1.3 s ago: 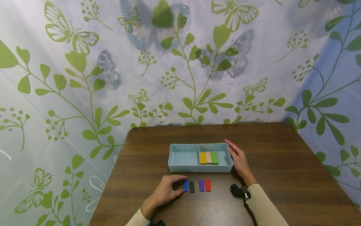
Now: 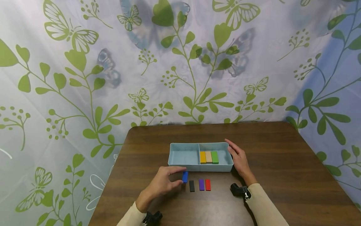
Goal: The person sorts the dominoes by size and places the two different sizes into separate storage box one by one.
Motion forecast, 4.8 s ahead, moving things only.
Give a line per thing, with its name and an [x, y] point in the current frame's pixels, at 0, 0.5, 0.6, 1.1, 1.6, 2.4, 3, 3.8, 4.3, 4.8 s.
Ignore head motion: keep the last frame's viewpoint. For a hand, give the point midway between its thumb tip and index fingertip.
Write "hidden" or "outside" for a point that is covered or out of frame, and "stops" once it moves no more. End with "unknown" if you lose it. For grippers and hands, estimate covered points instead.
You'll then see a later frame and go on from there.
blue domino: [185, 177] [185, 170] [185, 168] [186, 159] [190, 155] [194, 155] [195, 157] stops
left hand: [187, 177] [188, 170] [188, 169] [189, 159] [192, 155] [197, 154] stops

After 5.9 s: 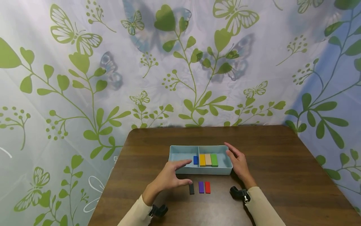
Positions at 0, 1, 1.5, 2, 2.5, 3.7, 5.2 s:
black domino: [191, 189] [191, 189] [191, 189] [191, 189] [192, 187] [190, 183] [186, 162]
left hand: [195, 172] [192, 184] [193, 185] [195, 186] [196, 188] [194, 183] [190, 162]

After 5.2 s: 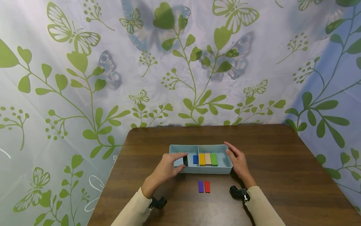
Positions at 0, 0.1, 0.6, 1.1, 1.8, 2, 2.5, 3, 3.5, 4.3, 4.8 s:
left hand: [190, 161] [190, 160] [193, 157] [195, 156] [195, 157] [196, 157] [197, 158] [198, 159] [197, 158] [199, 156] [200, 161]

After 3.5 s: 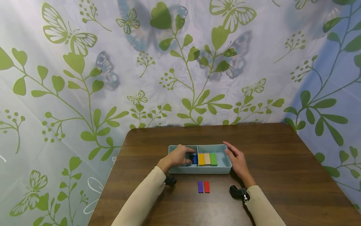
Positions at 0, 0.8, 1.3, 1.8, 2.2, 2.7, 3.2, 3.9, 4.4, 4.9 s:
left hand: [196, 158] [198, 156] [198, 161] [201, 172] [201, 177] [201, 182] [202, 185] [203, 186] stops

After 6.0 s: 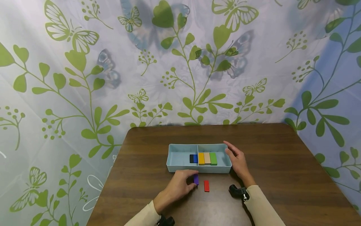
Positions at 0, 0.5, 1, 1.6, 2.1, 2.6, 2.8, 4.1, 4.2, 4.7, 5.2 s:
purple domino: [196, 180] [195, 176] [187, 164] [183, 157] [185, 156] [186, 156] stops
left hand: [200, 179] [199, 176] [191, 165] [187, 157] [189, 156] [191, 156] [192, 156] [193, 158] [193, 157] [196, 155] [199, 156]

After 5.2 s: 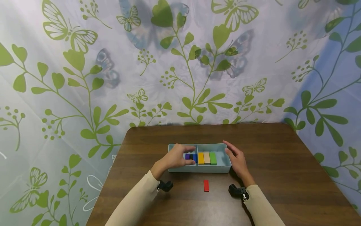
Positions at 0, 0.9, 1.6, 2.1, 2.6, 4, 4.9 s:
left hand: [198, 156] [202, 165] [208, 172] [208, 174] [209, 179] [210, 185] [209, 183]

